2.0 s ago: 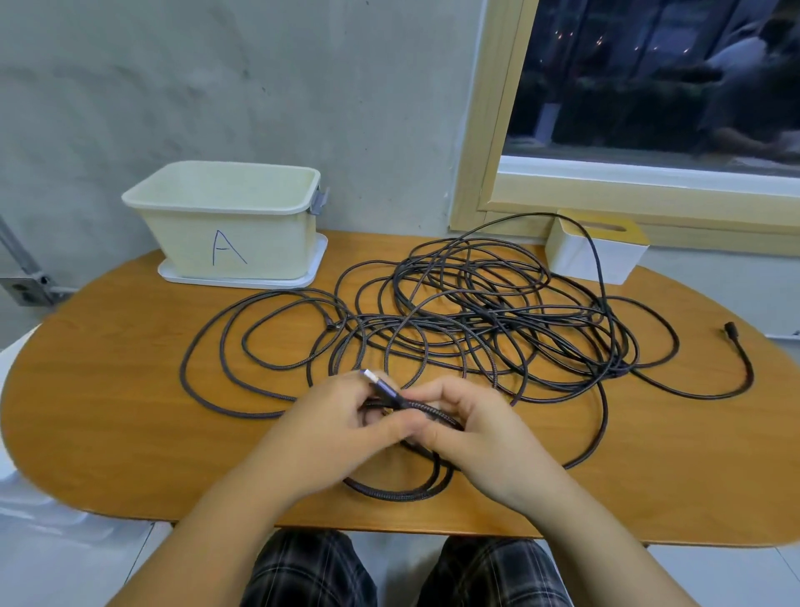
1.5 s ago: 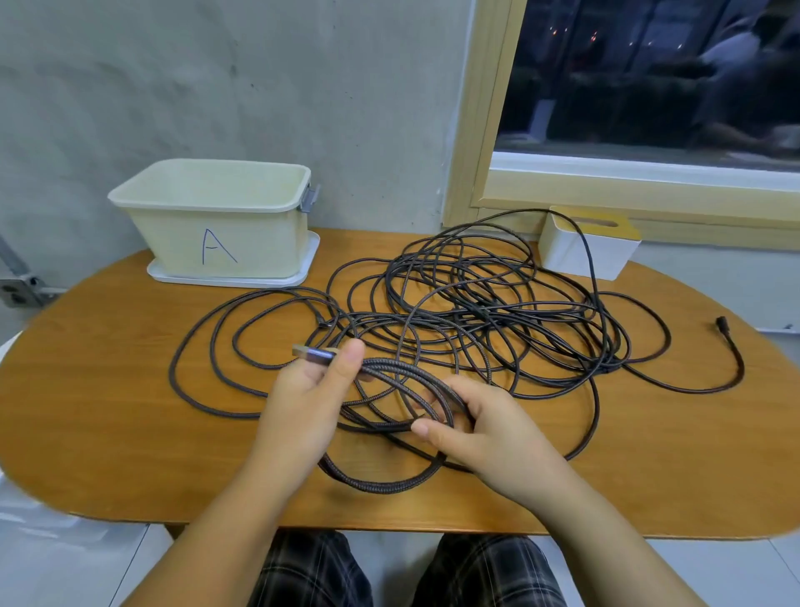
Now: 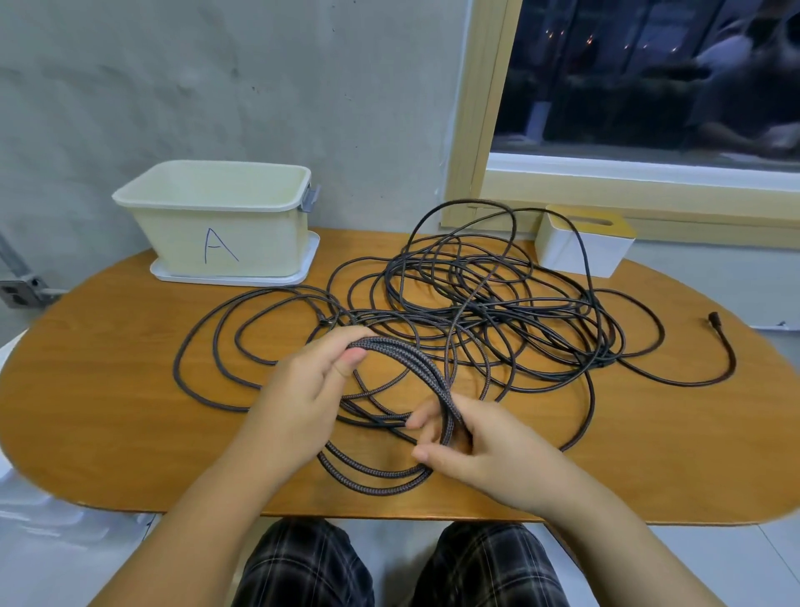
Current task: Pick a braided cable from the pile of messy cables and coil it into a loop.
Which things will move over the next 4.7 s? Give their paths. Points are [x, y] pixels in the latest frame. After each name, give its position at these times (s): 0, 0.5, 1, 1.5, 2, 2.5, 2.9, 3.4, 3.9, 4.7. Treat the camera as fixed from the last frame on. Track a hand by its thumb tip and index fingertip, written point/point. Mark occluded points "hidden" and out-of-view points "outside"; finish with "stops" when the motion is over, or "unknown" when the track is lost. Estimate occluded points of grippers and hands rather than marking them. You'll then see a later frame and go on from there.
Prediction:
black braided USB cable: [400, 350] [395, 344] [414, 389] [394, 345] [403, 394] [397, 359] [382, 326] [383, 333] [399, 383] [361, 297]
left hand: [365, 340]/[388, 331] [353, 356]/[373, 344] [397, 377]/[421, 359] [345, 337]/[366, 329] [414, 392]/[447, 373] [360, 342]/[386, 340] [319, 318]/[340, 310] [321, 330]/[343, 320] [385, 359]/[415, 365] [300, 277]/[320, 274]
right hand: [407, 447]/[403, 428] [438, 379]/[407, 382] [403, 408]/[386, 395] [439, 383]/[401, 364] [409, 394]/[386, 414] [454, 389]/[427, 353] [436, 391]/[404, 368] [420, 392]/[392, 373] [412, 383]/[381, 398] [444, 381]/[425, 401]

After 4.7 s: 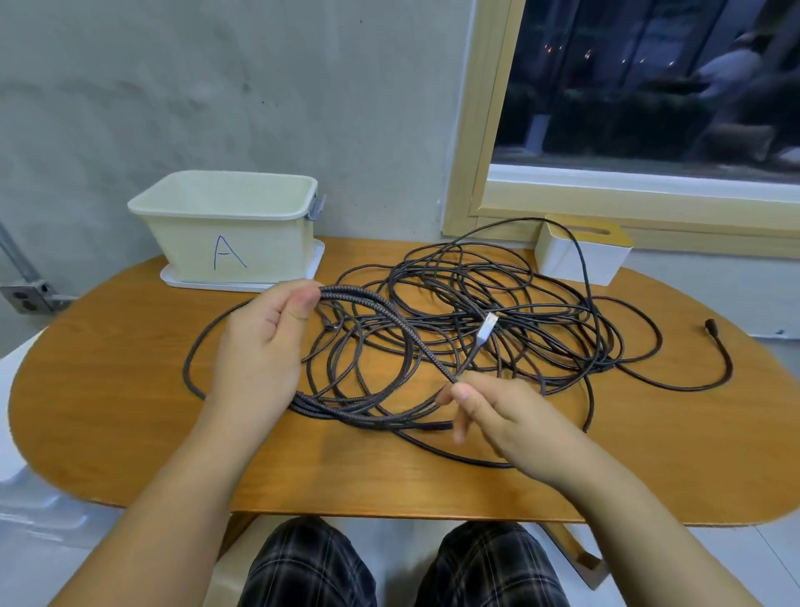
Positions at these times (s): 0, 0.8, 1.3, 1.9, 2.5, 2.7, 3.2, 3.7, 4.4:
black braided USB cable: [369, 300] [386, 334] [383, 335] [402, 346] [413, 358] [412, 382] [413, 373] [412, 387] [415, 405]
left hand: [314, 281]/[332, 279] [324, 332]/[346, 342] [327, 328]/[350, 325] [358, 331]/[382, 329] [405, 356]/[397, 293] [416, 399]/[423, 331] [393, 376]/[378, 392] [395, 402]/[397, 390] [407, 404]/[430, 399]
right hand: [448, 381]/[429, 401] [471, 345]/[474, 321] [472, 355]/[476, 355] [451, 354]/[436, 362] [432, 362]/[408, 336] [412, 386]/[401, 375] [431, 398]/[417, 369] [426, 392]/[416, 400] [434, 408]/[422, 402]

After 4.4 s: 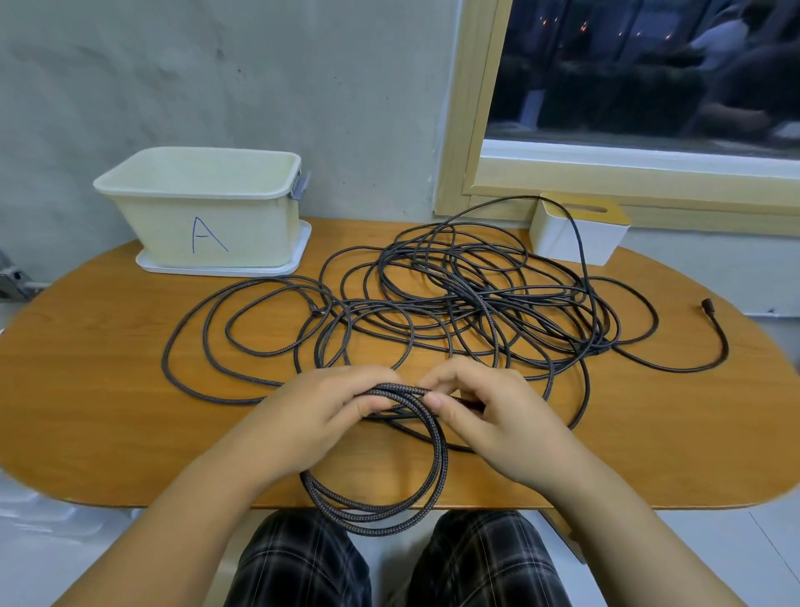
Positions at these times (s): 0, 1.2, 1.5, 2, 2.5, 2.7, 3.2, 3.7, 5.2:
black braided USB cable: [405, 395] [393, 332] [400, 373] [397, 325] [414, 379] [423, 381] [404, 343] [420, 397] [381, 339]
left hand: [395, 395]/[421, 388] [363, 344]/[366, 318] [412, 382]/[423, 347] [340, 315]/[348, 356] [421, 368]/[424, 384] [406, 368]/[406, 391] [349, 328]/[358, 373] [416, 379]/[376, 414] [311, 340]/[321, 395]
right hand: [425, 398]/[412, 391] [428, 362]/[412, 372] [404, 388]/[409, 395] [424, 388]/[420, 384] [408, 393]/[413, 391] [406, 397]/[394, 372] [425, 382]/[435, 384] [408, 409]/[414, 370] [410, 379]/[398, 391]

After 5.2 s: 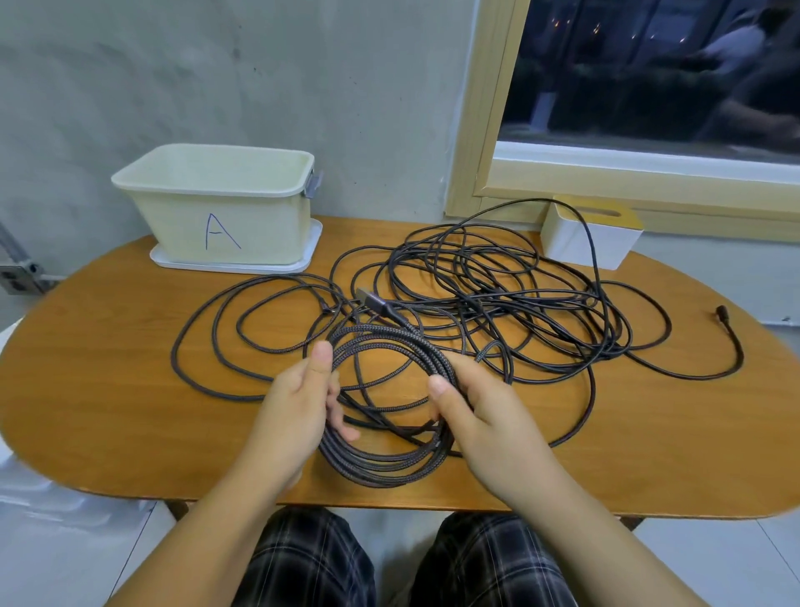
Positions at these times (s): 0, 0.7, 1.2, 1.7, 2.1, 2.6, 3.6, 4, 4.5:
black braided USB cable: [395, 338] [427, 397] [410, 354] [411, 369] [432, 396] [416, 353] [418, 346] [409, 349] [434, 388]
left hand: [326, 337]/[334, 392] [439, 416]/[428, 376] [374, 353]/[377, 376] [397, 375]/[402, 366] [425, 412]/[453, 339] [374, 353]/[401, 315] [377, 334]/[412, 316] [360, 346]/[400, 322] [406, 399]/[445, 336]
right hand: [424, 378]/[412, 390] [414, 409]/[405, 376] [424, 406]/[420, 379] [429, 392]/[413, 364] [408, 412]/[408, 373] [427, 401]/[421, 358] [430, 414]/[432, 403] [440, 375]/[434, 404] [410, 400]/[411, 404]

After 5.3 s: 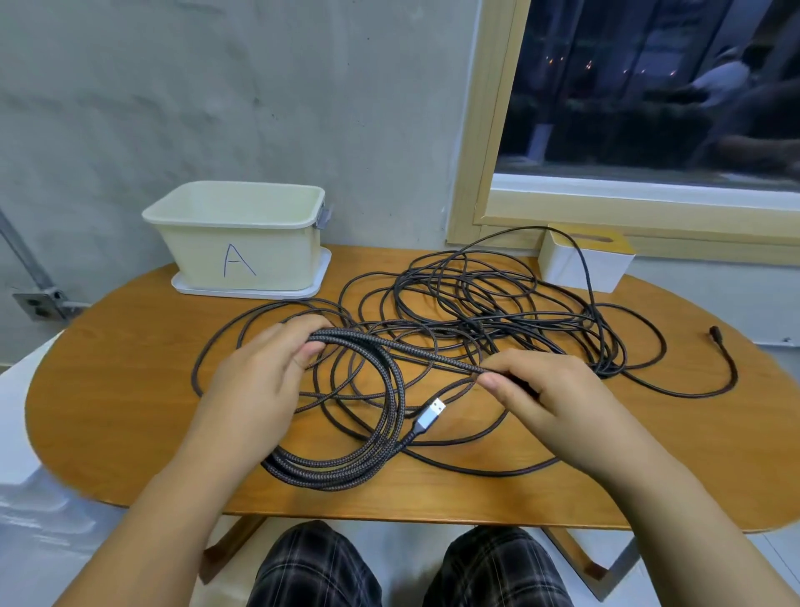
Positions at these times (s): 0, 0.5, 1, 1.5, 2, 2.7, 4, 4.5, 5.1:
black braided USB cable: [372, 350] [340, 333] [294, 357] [311, 374] [297, 376] [369, 353] [400, 272] [396, 295] [418, 263]
left hand: [313, 340]/[330, 320] [262, 326]/[283, 298] [219, 347]/[239, 327] [255, 365]/[273, 346] [228, 363]/[249, 346] [287, 337]/[314, 314] [317, 245]/[338, 224] [322, 277]/[334, 257] [331, 254]/[351, 237]
right hand: [485, 377]/[467, 383] [454, 331]/[443, 311] [437, 398]/[423, 389] [405, 325]/[402, 284] [417, 448]/[406, 429] [596, 349]/[573, 337] [493, 373]/[476, 378] [547, 306]/[539, 284] [470, 355]/[454, 365]

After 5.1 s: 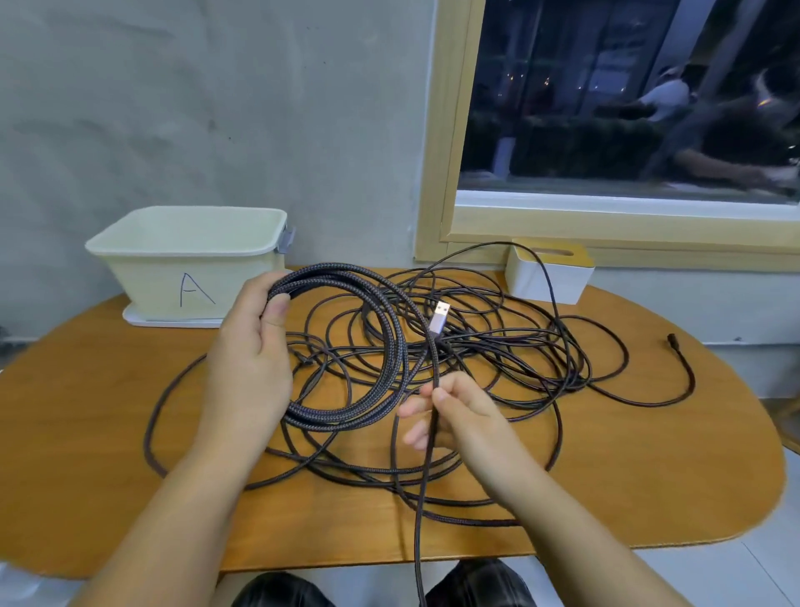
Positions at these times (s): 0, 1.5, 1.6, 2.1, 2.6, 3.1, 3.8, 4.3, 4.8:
black braided USB cable: [375, 295] [354, 365] [353, 365] [380, 407] [380, 409] [367, 363] [395, 440] [371, 373] [375, 432]
left hand: [281, 291]/[302, 272] [296, 347]/[299, 392] [291, 354]/[288, 395] [382, 415]/[392, 364] [372, 408]/[389, 364] [314, 368]/[332, 366] [395, 411]/[404, 426] [321, 343]/[330, 389] [387, 447]/[398, 414]
right hand: [434, 386]/[418, 396] [378, 383]/[377, 420] [381, 385]/[375, 412] [359, 420]/[358, 401] [369, 434]/[371, 412] [393, 406]/[379, 403] [361, 447]/[369, 426] [398, 429]/[396, 434] [371, 441]/[368, 427]

